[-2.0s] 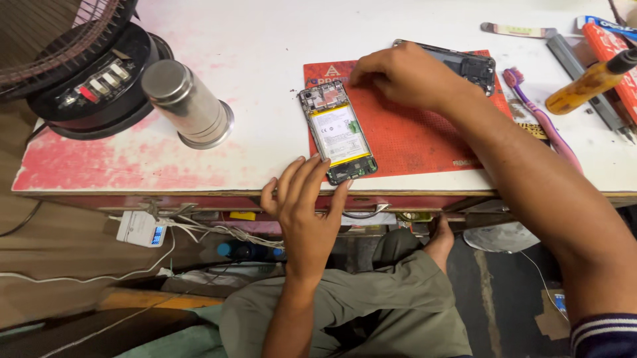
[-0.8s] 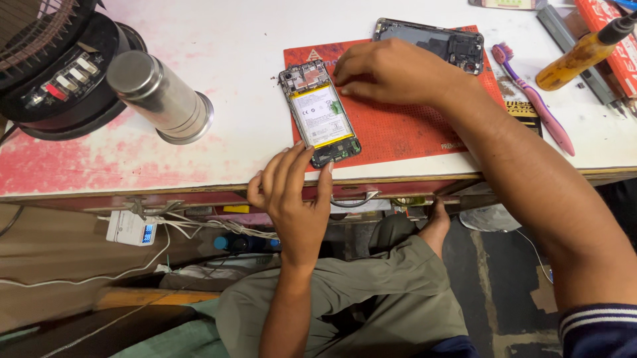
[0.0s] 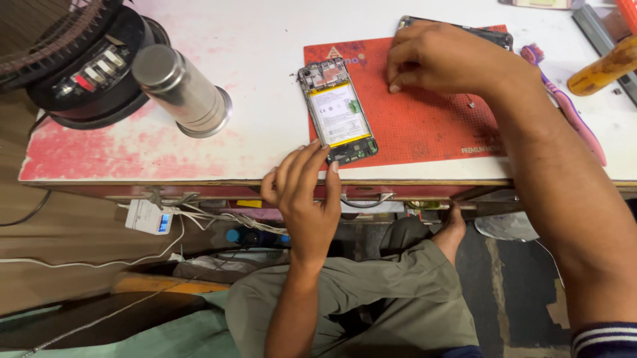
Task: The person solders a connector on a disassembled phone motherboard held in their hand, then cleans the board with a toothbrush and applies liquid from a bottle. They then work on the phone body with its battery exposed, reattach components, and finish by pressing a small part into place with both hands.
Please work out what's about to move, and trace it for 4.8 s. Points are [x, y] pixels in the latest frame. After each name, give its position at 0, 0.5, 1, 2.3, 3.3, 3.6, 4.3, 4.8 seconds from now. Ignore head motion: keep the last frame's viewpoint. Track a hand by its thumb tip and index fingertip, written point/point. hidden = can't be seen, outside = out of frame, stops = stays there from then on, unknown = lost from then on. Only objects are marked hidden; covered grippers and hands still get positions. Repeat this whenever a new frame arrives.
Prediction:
opened phone body with exposed battery: [337, 111] [337, 111] [337, 111] [300, 114] [291, 115] stops
left hand: [335, 165]/[326, 147] [337, 164]/[326, 147] [338, 163]/[326, 145] [298, 80]/[287, 70] [318, 67]/[275, 52] [305, 65]/[279, 57] [295, 75]/[283, 70] [317, 65]/[276, 43]
right hand: [394, 86]/[391, 81] [353, 71]/[346, 72] [356, 74]/[347, 74] outside outside outside stops

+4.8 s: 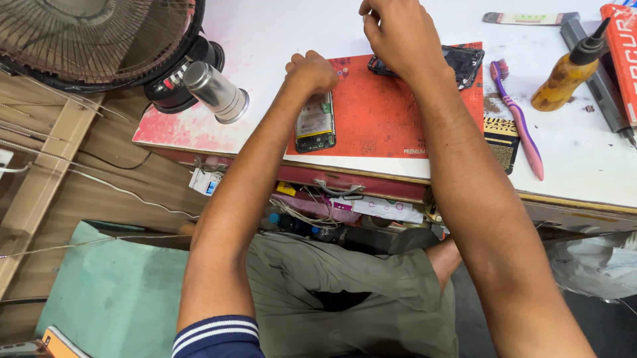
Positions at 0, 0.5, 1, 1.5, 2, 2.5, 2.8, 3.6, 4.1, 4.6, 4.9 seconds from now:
opened phone body with exposed battery: [315, 117] [318, 118] [315, 112] [316, 113] [317, 114] [320, 119] [324, 121] [326, 124] [323, 119] stops
left hand: [336, 78]/[309, 60] [338, 81]/[308, 58] [322, 81]/[314, 74] [315, 87]/[318, 84] [315, 86]/[322, 85] [318, 90]/[325, 87] [323, 89]/[329, 88] [325, 89]/[329, 91] [317, 81]/[326, 81] [307, 83]/[323, 87] [314, 82]/[325, 86]
right hand: [372, 18]/[368, 12] [369, 19]/[366, 13] [369, 19]/[367, 16] [370, 21]/[369, 20] [370, 25]/[368, 23] [371, 27]/[368, 24] [370, 31]/[367, 27] [370, 34]/[367, 31] [366, 35]/[363, 32] [363, 34]/[359, 32] [357, 46]/[354, 41]

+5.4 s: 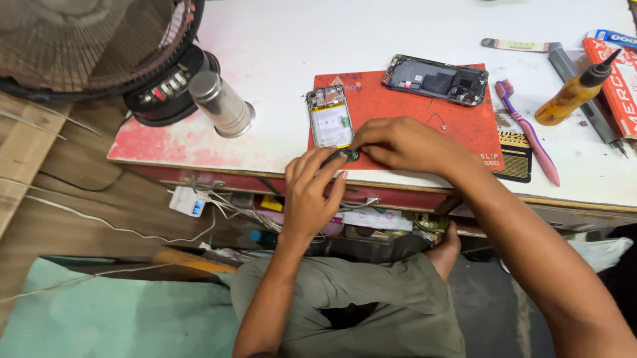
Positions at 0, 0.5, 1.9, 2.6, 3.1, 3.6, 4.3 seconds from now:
opened phone body with exposed battery: [331, 123] [330, 131] [326, 157] stops
white paper with pink markings: [374, 219] [374, 219] [364, 218] [358, 223] [357, 220] [355, 219] [332, 237]
left hand: [338, 172]/[339, 156] [347, 174]/[349, 157] [263, 204]/[263, 194] [261, 203]/[262, 196] [261, 207]/[261, 201] [255, 208]/[255, 201] [206, 220]/[202, 212]
right hand: [371, 151]/[356, 145] [397, 162]/[376, 149] [393, 195]/[391, 187] [348, 196]/[348, 188] [385, 173]/[386, 167] [406, 167]/[398, 159] [385, 200]/[385, 192]

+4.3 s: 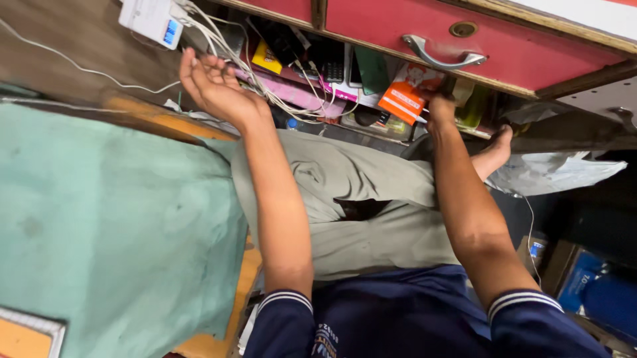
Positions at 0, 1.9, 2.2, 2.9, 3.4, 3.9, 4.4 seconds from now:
white paper with pink markings: [362, 97] [362, 97] [362, 97] [414, 96] [413, 104] stops
left hand: [182, 53]/[173, 37] [260, 59]/[270, 59] [254, 62]/[254, 46] [256, 63]/[254, 50] outside outside outside

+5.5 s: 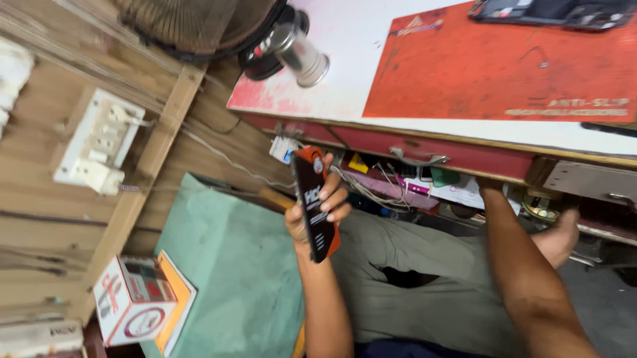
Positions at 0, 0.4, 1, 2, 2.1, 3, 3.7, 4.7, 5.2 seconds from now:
opened phone body with exposed battery: [316, 204] [362, 208] [410, 221] [418, 231] [417, 232] [403, 241] [396, 252] [358, 281] [359, 285]
left hand: [297, 211]/[328, 159] [365, 209]/[339, 177] [377, 227]/[351, 195] [372, 251]/[345, 217] [373, 252]/[345, 219] [371, 257]/[336, 223] [373, 269]/[333, 240] [364, 289]/[313, 263] [372, 292]/[339, 254]
right hand: [464, 131]/[466, 129] [420, 225]/[409, 220] [429, 257]/[423, 241] [431, 265]/[426, 246] [432, 265]/[428, 247] [430, 273]/[425, 253] [430, 273]/[425, 255] [417, 271]/[413, 259] [417, 271]/[417, 259]

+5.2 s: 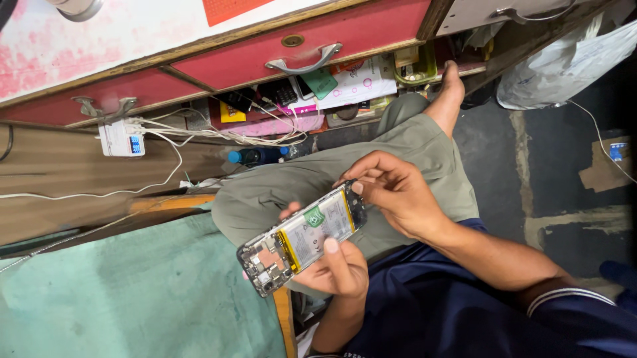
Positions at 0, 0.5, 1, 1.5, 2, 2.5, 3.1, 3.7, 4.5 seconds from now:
opened phone body with exposed battery: [303, 237] [307, 238] [306, 238] [306, 237] [305, 236] [306, 236] [310, 219] [398, 259] [393, 311]
left hand: [329, 238]/[270, 224] [333, 235]/[289, 221] [331, 234]/[288, 218] [331, 233]/[288, 218] [329, 232]/[287, 216] [330, 233]/[285, 219] [334, 228]/[311, 210] [351, 233]/[356, 216] [346, 297]/[340, 274]
right hand: [357, 188]/[351, 177] [360, 192]/[354, 180] [359, 191]/[352, 181] [360, 184]/[350, 178] [356, 188]/[346, 177] [358, 187]/[349, 176] [356, 198]/[351, 166] [404, 217]/[384, 201] [385, 285]/[362, 267]

